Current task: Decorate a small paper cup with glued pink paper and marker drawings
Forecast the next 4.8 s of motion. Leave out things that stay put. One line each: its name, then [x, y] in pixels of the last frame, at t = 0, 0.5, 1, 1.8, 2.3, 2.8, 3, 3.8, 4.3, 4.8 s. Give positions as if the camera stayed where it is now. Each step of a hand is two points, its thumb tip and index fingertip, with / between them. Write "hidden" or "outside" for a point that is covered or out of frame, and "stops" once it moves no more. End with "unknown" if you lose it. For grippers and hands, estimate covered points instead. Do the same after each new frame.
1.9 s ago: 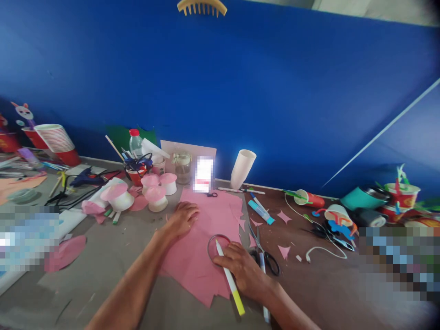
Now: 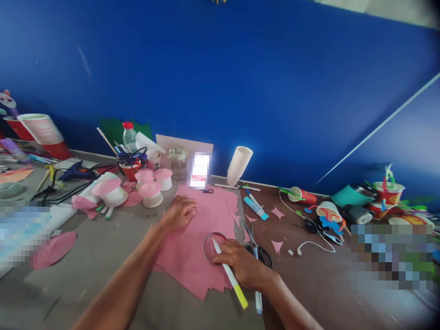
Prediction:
white marker with yellow cap: [230, 273] [230, 274] [230, 273] [230, 273] [230, 273] [229, 273] [228, 272] [227, 274] [236, 269] [257, 242]
left hand: [194, 210]/[197, 210] [207, 247]/[217, 229] [205, 238]/[216, 223] [201, 237]/[211, 225] [210, 260]/[221, 235] [213, 273]/[223, 234] [213, 271]/[223, 236] [212, 268]/[223, 236] [212, 270]/[222, 240] [211, 272]/[217, 240]
right hand: [218, 270]/[211, 266] [219, 270]/[213, 267] [220, 269]/[213, 267] [220, 267]/[213, 268] [218, 271]/[212, 266] [216, 271]/[211, 267] [217, 270]/[211, 269] [217, 268]/[211, 268] [221, 277]/[213, 263] [242, 237]/[236, 241]

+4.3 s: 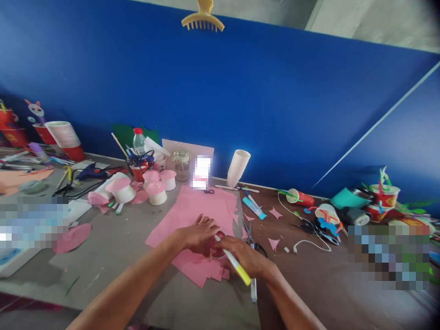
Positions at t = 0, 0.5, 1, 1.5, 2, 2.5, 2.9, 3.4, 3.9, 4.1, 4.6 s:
white marker with yellow cap: [232, 260] [252, 236] [249, 233] [248, 234] [245, 235] [248, 248] [242, 277] [230, 298] [221, 307] [214, 296] [211, 294]
right hand: [219, 266]/[212, 255] [238, 230]/[233, 235] [239, 228]/[234, 232] [240, 232]/[237, 232] [239, 234]/[236, 235] [242, 246]/[237, 249] [237, 272]/[233, 272] [226, 289]/[223, 290] [217, 299]/[211, 297] [209, 286]/[204, 282] [210, 279]/[205, 285]

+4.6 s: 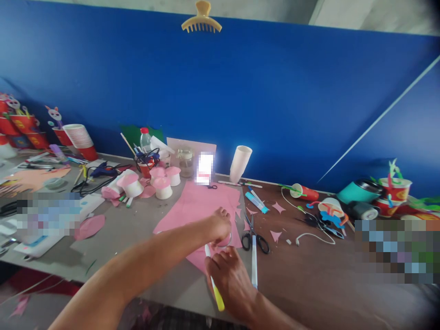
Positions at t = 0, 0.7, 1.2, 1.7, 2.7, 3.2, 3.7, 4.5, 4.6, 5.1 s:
white marker with yellow cap: [214, 278] [238, 285] [239, 248] [240, 249] [240, 249] [240, 249] [240, 248] [256, 282] [240, 296] [215, 281]
left hand: [211, 248]/[224, 232] [210, 248]/[221, 226] [208, 244]/[217, 225] [208, 244]/[217, 226] stops
right hand: [212, 265]/[208, 270] [230, 282]/[222, 267] [242, 261]/[231, 237] [243, 262]/[232, 238] [244, 264]/[231, 239] [244, 265]/[231, 239] [243, 264]/[231, 238] [246, 284]/[234, 261] [238, 316]/[222, 284] [208, 273]/[207, 274]

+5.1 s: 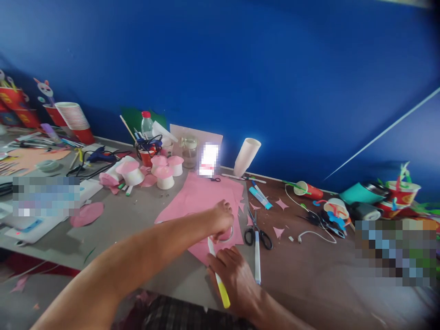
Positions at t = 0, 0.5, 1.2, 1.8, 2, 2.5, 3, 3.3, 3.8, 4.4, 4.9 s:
white marker with yellow cap: [218, 274] [212, 267] [220, 276] [243, 284] [263, 264] [244, 253] [241, 248] [239, 249] [239, 250] [233, 280] [223, 267]
right hand: [211, 266]/[209, 267] [205, 255]/[206, 258] [214, 269]/[212, 269] [236, 271]/[228, 269] [253, 257]/[243, 243] [239, 250]/[231, 234] [239, 256]/[227, 234] [238, 258]/[226, 236] [232, 254]/[224, 233] [225, 273]/[218, 265] [217, 259]/[216, 262]

